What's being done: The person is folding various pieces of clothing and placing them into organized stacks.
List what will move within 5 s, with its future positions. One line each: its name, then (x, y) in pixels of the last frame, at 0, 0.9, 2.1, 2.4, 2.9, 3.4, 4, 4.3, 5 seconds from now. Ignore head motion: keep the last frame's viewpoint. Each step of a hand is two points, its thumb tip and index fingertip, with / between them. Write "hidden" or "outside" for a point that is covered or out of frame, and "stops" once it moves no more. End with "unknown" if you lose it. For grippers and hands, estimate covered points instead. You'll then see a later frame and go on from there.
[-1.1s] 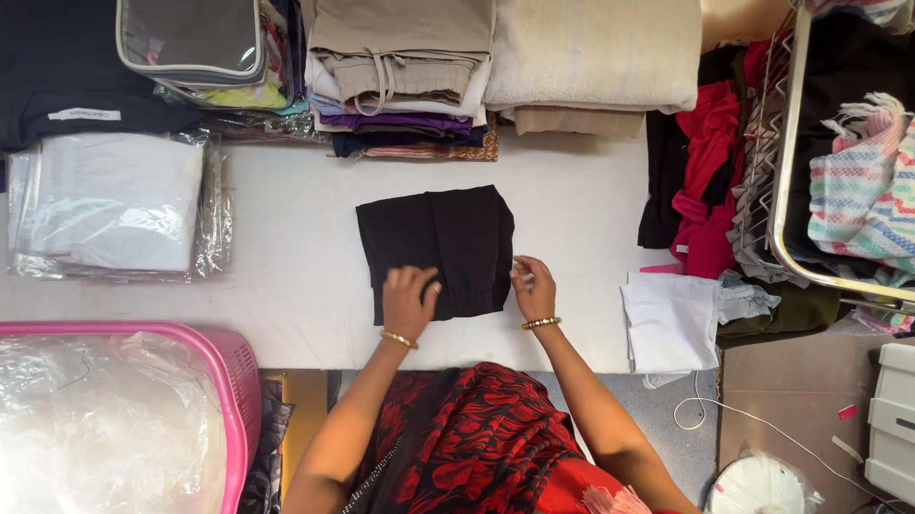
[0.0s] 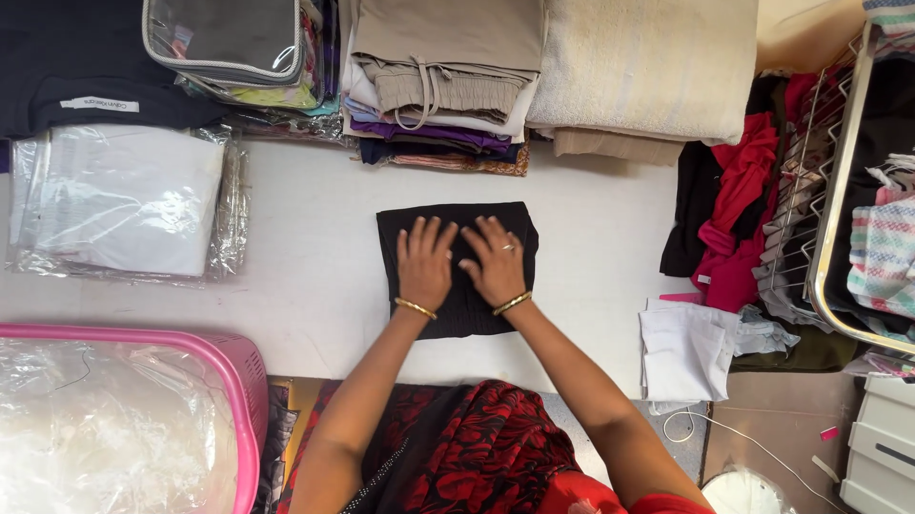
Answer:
folded black pants: (457, 268) (457, 276) (475, 316) (525, 162) (471, 34) (458, 39) stops
pastel striped fringed towel: (886, 254) (886, 254) (886, 254) (886, 254) (886, 254) (886, 254) (886, 254) (897, 238) outside
left hand: (442, 250)/(441, 221) (415, 294)/(373, 265) (449, 333)/(430, 281) (440, 216)/(403, 132) (408, 86)/(363, 37) (385, 105)/(333, 52) (456, 284)/(453, 234) (466, 296)/(467, 251) (514, 327)/(521, 299)
right hand: (470, 258)/(476, 225) (485, 293)/(519, 258) (499, 337)/(500, 271) (564, 224)/(603, 129) (513, 90)/(557, 53) (539, 132)/(580, 88) (867, 283)/outside (870, 282)/(904, 291) (855, 505)/(857, 439)

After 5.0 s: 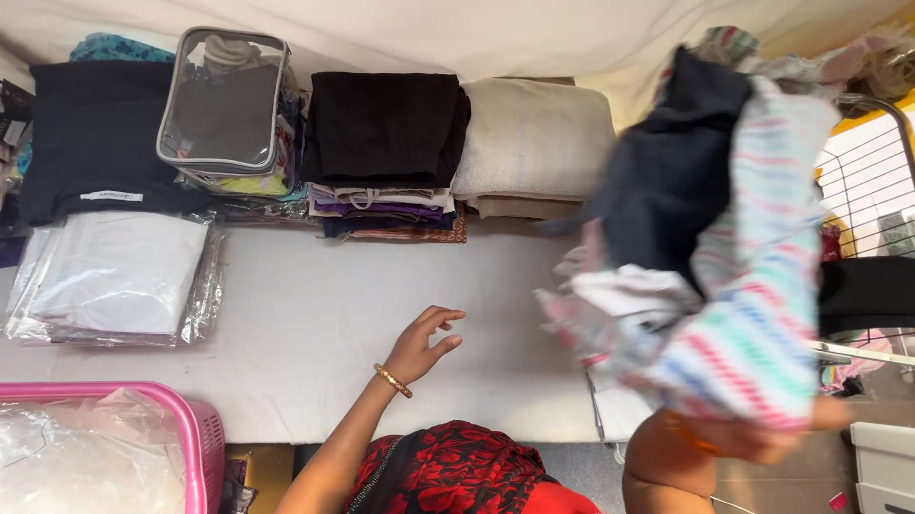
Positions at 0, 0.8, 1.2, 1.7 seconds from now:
pastel striped fringed towel: (751, 300) (567, 243) (550, 266) (478, 387)
dark navy garment: (669, 171) (483, 224) (469, 219) (433, 285)
left hand: (456, 336)/(462, 315) (453, 337)/(449, 343) (489, 349)/(462, 279) (457, 397)/(464, 381)
right hand: (715, 391)/(704, 339) (579, 224)/(590, 215) (483, 350)/(484, 345) (455, 294)/(462, 253)

